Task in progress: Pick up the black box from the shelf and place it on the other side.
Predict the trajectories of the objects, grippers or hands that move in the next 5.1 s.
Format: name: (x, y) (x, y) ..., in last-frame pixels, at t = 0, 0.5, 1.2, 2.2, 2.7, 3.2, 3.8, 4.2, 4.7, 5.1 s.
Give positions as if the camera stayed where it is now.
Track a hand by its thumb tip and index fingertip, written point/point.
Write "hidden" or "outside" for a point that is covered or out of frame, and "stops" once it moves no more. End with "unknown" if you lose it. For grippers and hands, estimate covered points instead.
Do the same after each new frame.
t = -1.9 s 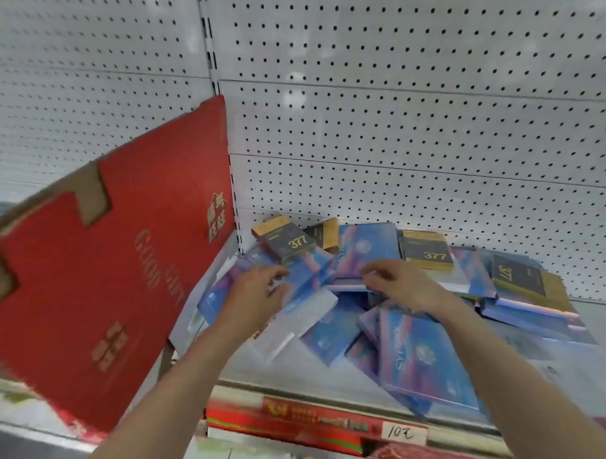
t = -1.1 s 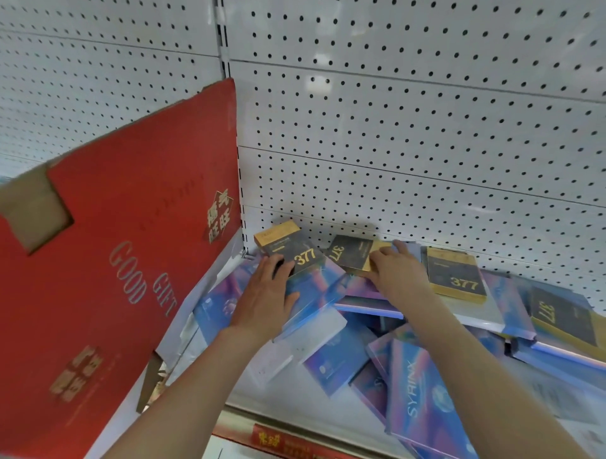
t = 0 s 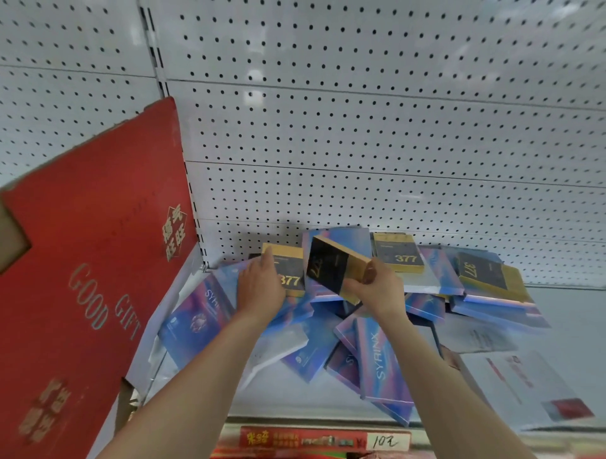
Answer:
black and gold 377 box: (284, 270) (297, 257) (349, 284) outside outside outside outside outside outside outside
black and gold 377 box: (337, 268) (351, 271) (422, 337) outside outside outside outside outside outside outside
left hand: (275, 275)/(267, 246) (294, 277)/(290, 255) (325, 292)/(328, 291) outside outside outside outside outside outside outside
right hand: (347, 282)/(358, 274) (357, 293)/(366, 277) (451, 317)/(450, 321) outside outside outside outside outside outside outside

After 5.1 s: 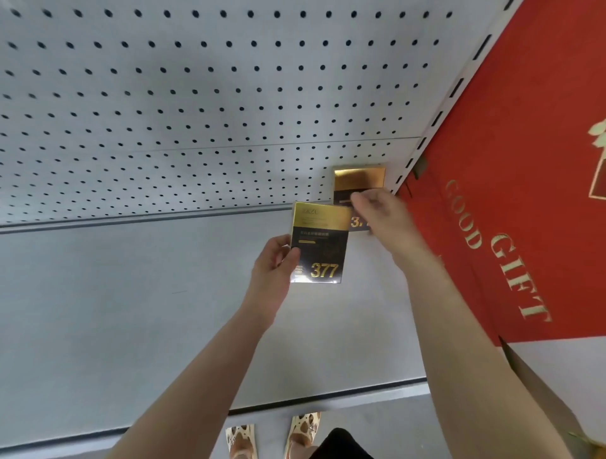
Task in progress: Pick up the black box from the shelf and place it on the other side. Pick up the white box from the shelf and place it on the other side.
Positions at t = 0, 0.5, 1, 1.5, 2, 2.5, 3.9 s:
black and gold 377 box: (319, 242) (350, 211) (353, 209) (362, 210) stops
left hand: (294, 254)/(299, 243) (337, 246)/(336, 218) (333, 240)/(323, 215) (144, 338)/(154, 322) outside outside outside
right hand: (352, 198)/(356, 199) (367, 196)/(373, 178) (372, 196)/(378, 176) (228, 288)/(226, 274) outside outside outside

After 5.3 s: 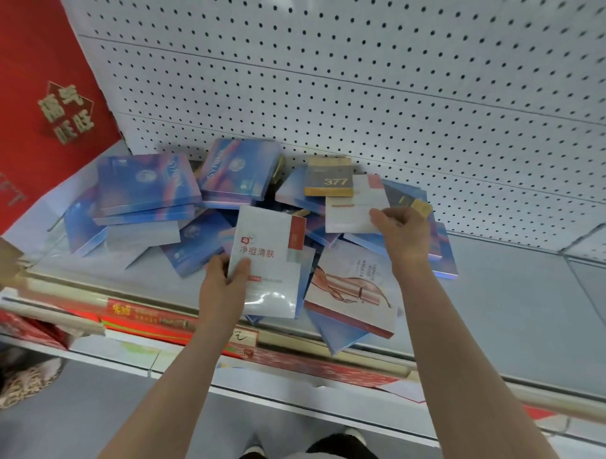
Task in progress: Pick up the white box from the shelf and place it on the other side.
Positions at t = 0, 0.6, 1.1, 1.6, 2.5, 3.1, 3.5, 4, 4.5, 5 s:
white box with red corner: (267, 262) (283, 269) (431, 343) outside outside outside outside outside outside outside
white box with red corner: (356, 203) (399, 222) (536, 362) outside outside outside outside outside outside outside
left hand: (243, 258)/(241, 258) (259, 262)/(255, 252) (365, 287)/(365, 292) outside outside outside outside outside outside outside
right hand: (372, 207)/(383, 210) (417, 228)/(415, 232) (527, 373)/(521, 361) outside outside outside outside outside outside outside

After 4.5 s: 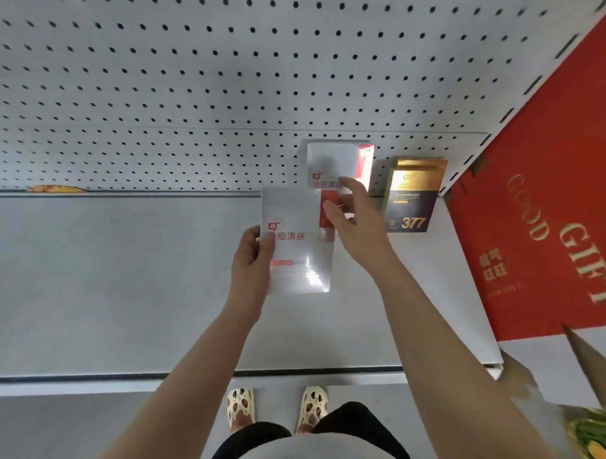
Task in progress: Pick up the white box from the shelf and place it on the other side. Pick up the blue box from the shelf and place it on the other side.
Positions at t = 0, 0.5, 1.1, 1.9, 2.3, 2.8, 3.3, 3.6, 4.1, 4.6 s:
white box with red corner: (297, 240) (331, 202) (330, 197) hidden hidden hidden hidden hidden hidden hidden
left hand: (269, 234)/(275, 231) (312, 237)/(299, 207) (305, 234)/(292, 205) outside outside outside outside outside outside outside
right hand: (330, 200)/(335, 182) (355, 179)/(361, 155) (355, 183)/(369, 146) (10, 413)/(15, 398) outside outside outside outside outside outside

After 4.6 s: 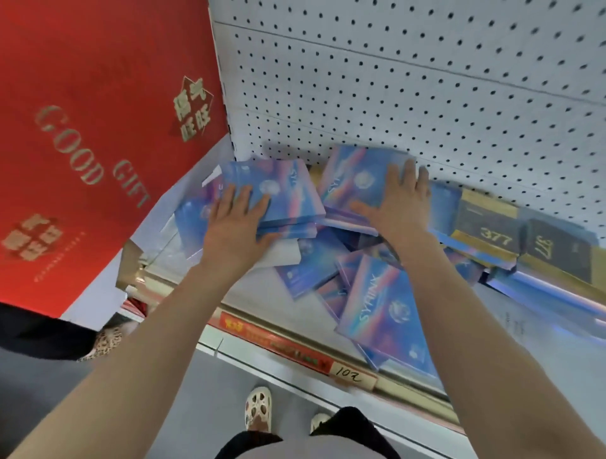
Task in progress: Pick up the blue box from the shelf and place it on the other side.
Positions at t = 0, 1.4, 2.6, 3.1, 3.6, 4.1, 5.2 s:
blue holographic SYRINX box: (273, 192) (290, 197) (322, 237) (456, 380) outside outside outside
blue holographic SYRINX box: (365, 182) (383, 205) (434, 296) outside outside hidden hidden
left hand: (276, 232)/(263, 196) (298, 206)/(271, 175) (299, 211)/(292, 217) (442, 335)/(443, 340) outside outside outside
right hand: (355, 202)/(393, 164) (398, 199)/(421, 203) (471, 311)/(469, 313) outside unknown

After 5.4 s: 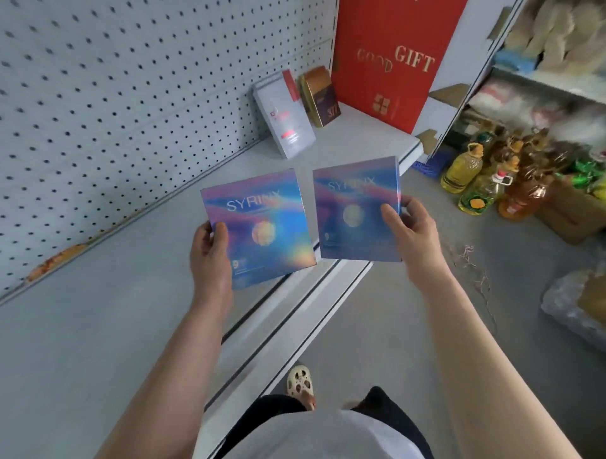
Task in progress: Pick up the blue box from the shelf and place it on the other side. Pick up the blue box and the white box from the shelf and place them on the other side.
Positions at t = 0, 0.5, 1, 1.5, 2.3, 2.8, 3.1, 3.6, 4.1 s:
blue holographic SYRINX box: (259, 229) (211, 202) (211, 202) (228, 185) (245, 175) (228, 150) (226, 150) (219, 138) (230, 134)
blue holographic SYRINX box: (357, 211) (251, 149) (220, 149) (213, 132) (214, 153) (194, 119) (191, 117) (188, 108) (188, 108)
left hand: (220, 225)/(225, 226) (172, 221)/(178, 221) (174, 230)/(180, 230) (191, 206)/(193, 203) (236, 201)/(217, 187) (221, 184)/(186, 168) (219, 182)/(187, 167) (215, 176)/(186, 163) (213, 240)/(202, 227)
right hand: (384, 203)/(383, 204) (270, 143)/(269, 141) (236, 139)/(231, 133) (224, 137)/(218, 131) (233, 165)/(237, 141) (224, 135)/(216, 110) (221, 137)/(214, 99) (221, 123)/(212, 97) (227, 181)/(218, 173)

